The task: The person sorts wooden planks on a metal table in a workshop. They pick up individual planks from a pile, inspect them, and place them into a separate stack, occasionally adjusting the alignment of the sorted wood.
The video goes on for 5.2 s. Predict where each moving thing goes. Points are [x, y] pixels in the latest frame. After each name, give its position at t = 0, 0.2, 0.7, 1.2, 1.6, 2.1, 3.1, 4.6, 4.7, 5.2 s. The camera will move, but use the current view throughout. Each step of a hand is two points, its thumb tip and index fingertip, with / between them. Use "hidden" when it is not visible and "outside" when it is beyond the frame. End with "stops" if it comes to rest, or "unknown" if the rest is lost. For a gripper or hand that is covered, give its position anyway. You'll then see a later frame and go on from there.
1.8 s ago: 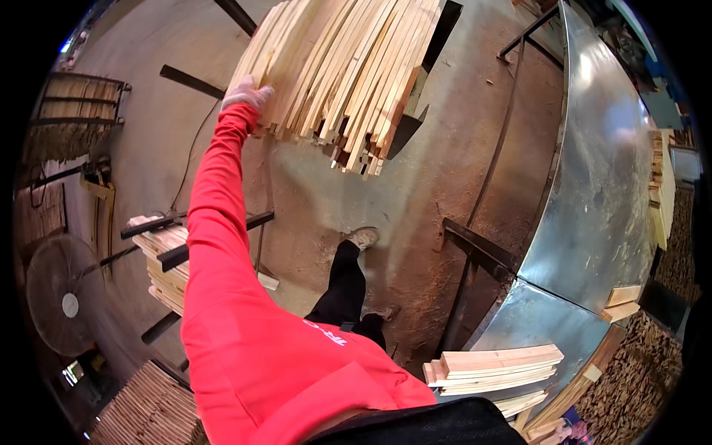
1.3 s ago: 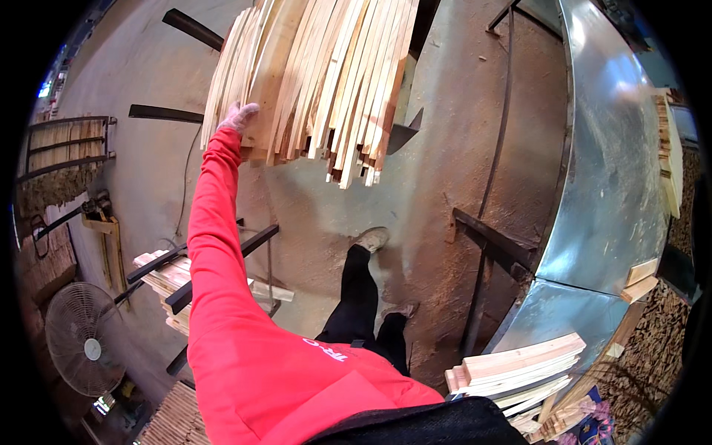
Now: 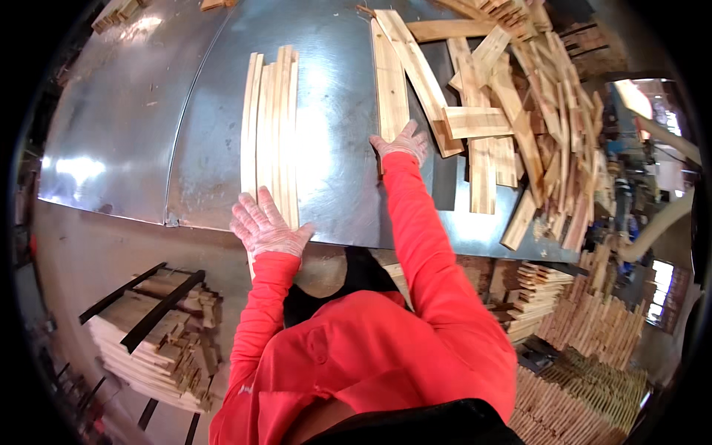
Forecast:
pale wooden plank: [390, 87] [392, 107] [343, 126] [312, 147] [379, 147] hidden hidden hidden hidden hidden
pale wooden plank: [421, 78] [421, 78] [398, 71] hidden hidden hidden hidden hidden hidden hidden
tan streaked wooden plank: [478, 121] [478, 121] [478, 121] [478, 121] [470, 121] [430, 138] [333, 128] [350, 153] stops
golden wooden plank: [518, 122] [518, 122] [518, 122] [518, 122] [518, 122] [474, 155] [391, 147] [400, 144] [403, 138] [378, 121]
pale wooden plank: [476, 145] [476, 145] [476, 145] [476, 145] [476, 145] [476, 145] [476, 145] [447, 118] [427, 110] [398, 115]
pale wooden plank: hidden hidden hidden hidden hidden hidden hidden [511, 72] [511, 72] [489, 81]
left hand: [295, 223]/[254, 186] [340, 207]/[302, 175] [331, 205]/[309, 196] [303, 218]/[267, 186] [395, 186]/[369, 152] [410, 67]/[401, 70] [343, 188]/[316, 164] [407, 169]/[382, 164] [419, 179]/[387, 165] [398, 186]/[374, 172]
right hand: [383, 135]/[418, 125] [367, 153]/[364, 146] [393, 103]/[419, 84] [376, 131]/[387, 93] [414, 141]/[415, 98] [505, 176]/[510, 145] [379, 164]/[378, 149] [422, 120]/[432, 114] [404, 123]/[409, 113] [440, 119]/[471, 103]

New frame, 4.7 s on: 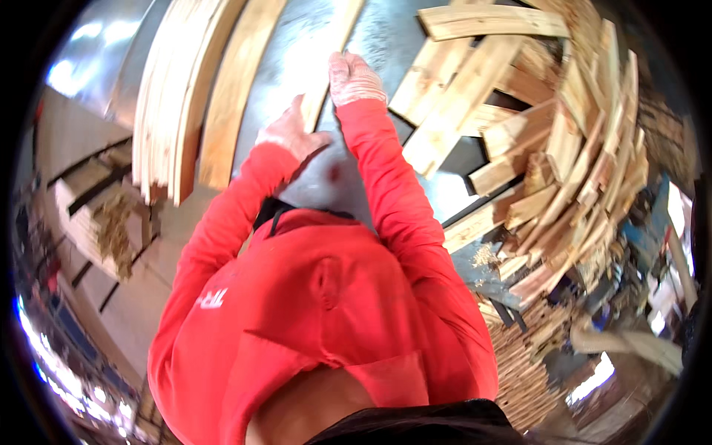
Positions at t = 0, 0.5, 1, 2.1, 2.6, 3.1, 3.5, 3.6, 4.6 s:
bundle of pale planks: [178, 95] [178, 95] [178, 95] [178, 95] [197, 80] [212, 67] [203, 89] [198, 91] [242, 70]
tan streaked wooden plank: [237, 89] [237, 89] [237, 89] [243, 52] hidden hidden hidden hidden hidden
golden wooden plank: [319, 72] [311, 46] [304, 50] [304, 82] hidden hidden hidden hidden hidden
pale wooden plank: [339, 44] [332, 43] [320, 53] [296, 85] hidden hidden hidden hidden hidden
pale wooden plank: [493, 21] [460, 32] [336, 68] [293, 88] hidden hidden hidden hidden hidden
pale wooden plank: [432, 69] [432, 69] [452, 48] hidden hidden hidden hidden hidden hidden
pale wooden plank: [462, 106] [462, 106] [462, 106] [330, 86] hidden hidden hidden hidden hidden
left hand: [321, 127]/[298, 98] [302, 126]/[293, 102] [299, 132]/[282, 110] [243, 128]/[215, 106] [153, 49]/[155, 41] [201, 15]/[198, 2] outside outside [67, 247]/[67, 243]
right hand: [331, 57]/[362, 50] [393, 69]/[452, 68] [414, 62]/[461, 57] [283, 110]/[338, 78] [243, 62]/[273, 36] [278, 16]/[317, 3] [255, 73]/[293, 59] [250, 90]/[286, 74] [274, 89]/[300, 77]

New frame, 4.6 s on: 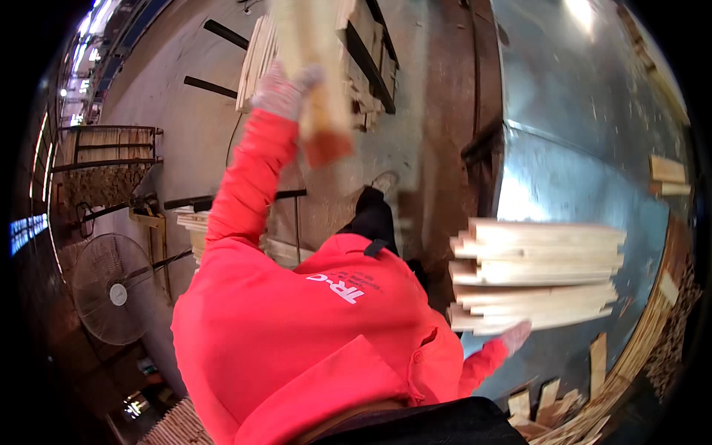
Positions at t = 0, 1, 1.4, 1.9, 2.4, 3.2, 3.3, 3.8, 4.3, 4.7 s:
bundle of pale planks: [534, 276] [535, 266] [582, 274] [612, 255] [563, 191] [542, 91] [536, 88] [569, 64] stops
wide tan wooden plank: hidden hidden hidden hidden hidden hidden hidden [417, 32] [270, 35] hidden
left hand: [312, 79]/[310, 69] [582, 215]/[581, 194] [633, 204]/[621, 207] [646, 224]/[642, 229] [562, 144]/[552, 132] [418, 27]/[418, 40] [419, 28]/[423, 45] [378, 27]/[365, 22] [278, 37]/[268, 41] [332, 7]/outside
right hand: [529, 322]/[533, 323] [564, 321]/[558, 306] [615, 344]/[621, 315] [626, 305]/[632, 292] [556, 213]/[575, 231] [622, 108]/[631, 123] [624, 104]/[635, 119] [530, 134]/[530, 118] [463, 188]/[462, 182] [478, 235]/[478, 234]

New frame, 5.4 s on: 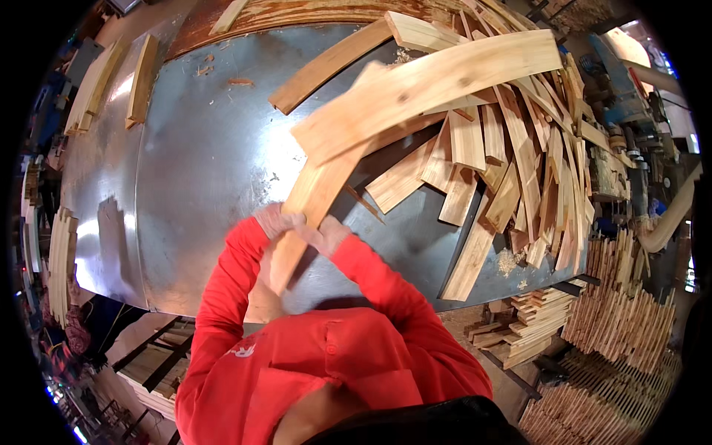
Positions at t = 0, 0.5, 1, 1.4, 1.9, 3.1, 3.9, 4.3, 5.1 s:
golden wooden plank: [320, 184] [265, 211] [222, 235] [214, 203] hidden hidden hidden hidden hidden
pale plank with dark knots: [428, 87] [348, 145] [314, 189] [325, 180] [314, 178] [284, 244] [255, 236] [237, 227] [265, 203]
long pinkish wooden plank: hidden hidden hidden [329, 106] [329, 106] [300, 235] [256, 246] [230, 252] [296, 153]
left hand: [299, 218]/[293, 202] [256, 205]/[262, 205] [220, 239]/[239, 232] [249, 261]/[249, 257] [188, 143]/[187, 147] [283, 227]/[276, 210] [290, 260]/[298, 247] [261, 265]/[263, 263] [262, 233]/[257, 221]
right hand: [311, 214]/[304, 204] [433, 115]/[429, 112] [340, 250]/[327, 250] [330, 241]/[353, 203] [314, 248]/[334, 214] [294, 159]/[297, 147] [300, 193]/[299, 182] [366, 154]/[383, 117] [307, 235]/[311, 218]

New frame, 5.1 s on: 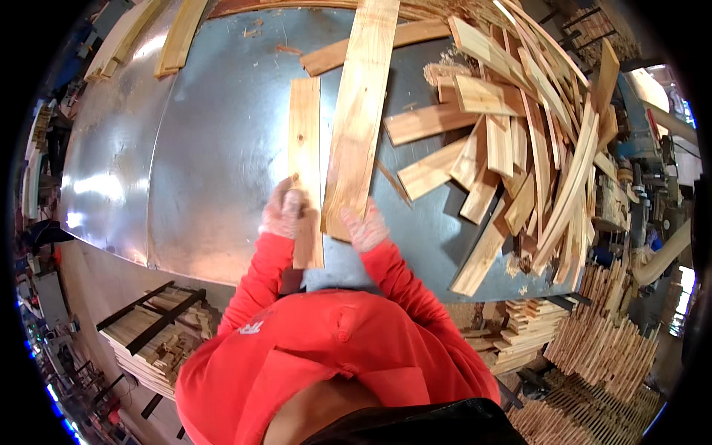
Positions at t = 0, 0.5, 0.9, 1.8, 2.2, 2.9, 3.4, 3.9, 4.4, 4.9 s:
pale plank with dark knots: [305, 167] [309, 154] [310, 153] [346, 262] [314, 192] [262, 131] [296, 124] [259, 160] [283, 220] [283, 220]
long pinkish wooden plank: [362, 117] outside stops
orange-brown wooden plank: [398, 36] [371, 46] [382, 43] [329, 198] [294, 197] [219, 127] [180, 50] [180, 35] [180, 35] hidden
wide rough wooden plank: hidden hidden hidden hidden hidden hidden hidden hidden [504, 183] [456, 172]
peach-colored wooden plank: hidden hidden hidden hidden hidden hidden hidden hidden [563, 165] [429, 238]
left hand: [296, 197]/[290, 186] [306, 202]/[274, 185] [317, 225]/[292, 195] [321, 180]/[333, 181] [313, 228]/[326, 234] [256, 197]/[262, 203] [179, 75]/[176, 87] [257, 202]/[259, 200] [460, 183]/[469, 177] [376, 159]/[367, 145]
right hand: [344, 204]/[348, 189] [348, 32]/[389, 42] [356, 50]/[402, 48] [353, 228]/[371, 209] [315, 241]/[328, 222] [280, 200]/[289, 189] [320, 196]/[325, 192] [495, 159]/[524, 153] [522, 184]/[527, 175] [436, 243]/[467, 196]

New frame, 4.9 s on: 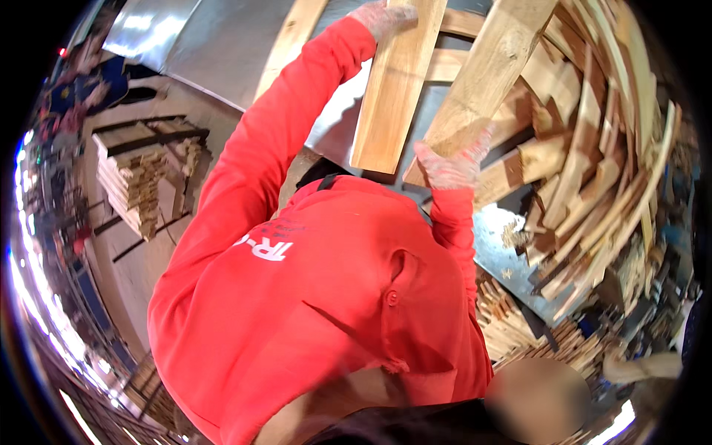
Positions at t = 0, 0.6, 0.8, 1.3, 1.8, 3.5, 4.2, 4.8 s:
wide rough wooden plank: [484, 83] [405, 78] [404, 71] [411, 62] [403, 44] [267, 41] stops
peach-colored wooden plank: [397, 83] [329, 21] [325, 19] outside hidden hidden hidden hidden
wide golden wooden plank: hidden hidden hidden hidden hidden [622, 97] [604, 71] [522, 125]
long pale wooden plank: hidden hidden hidden hidden hidden [555, 248] [540, 240] [540, 240]
pale wooden plank: hidden hidden hidden hidden hidden [623, 215] [616, 209] [620, 122]
left hand: [408, 30]/[410, 20] [375, 93]/[351, 68] [366, 92]/[347, 75] [292, 39]/[302, 43] outside [593, 214]/[590, 199] [574, 123]/[563, 62] [475, 149]/[452, 128]
right hand: [421, 142]/[485, 125] [385, 100]/[388, 97] [385, 88]/[395, 86] [395, 105]/[405, 102] [384, 88]/[400, 91] [621, 237]/[632, 246] [584, 241]/[625, 234] [577, 167]/[633, 165]

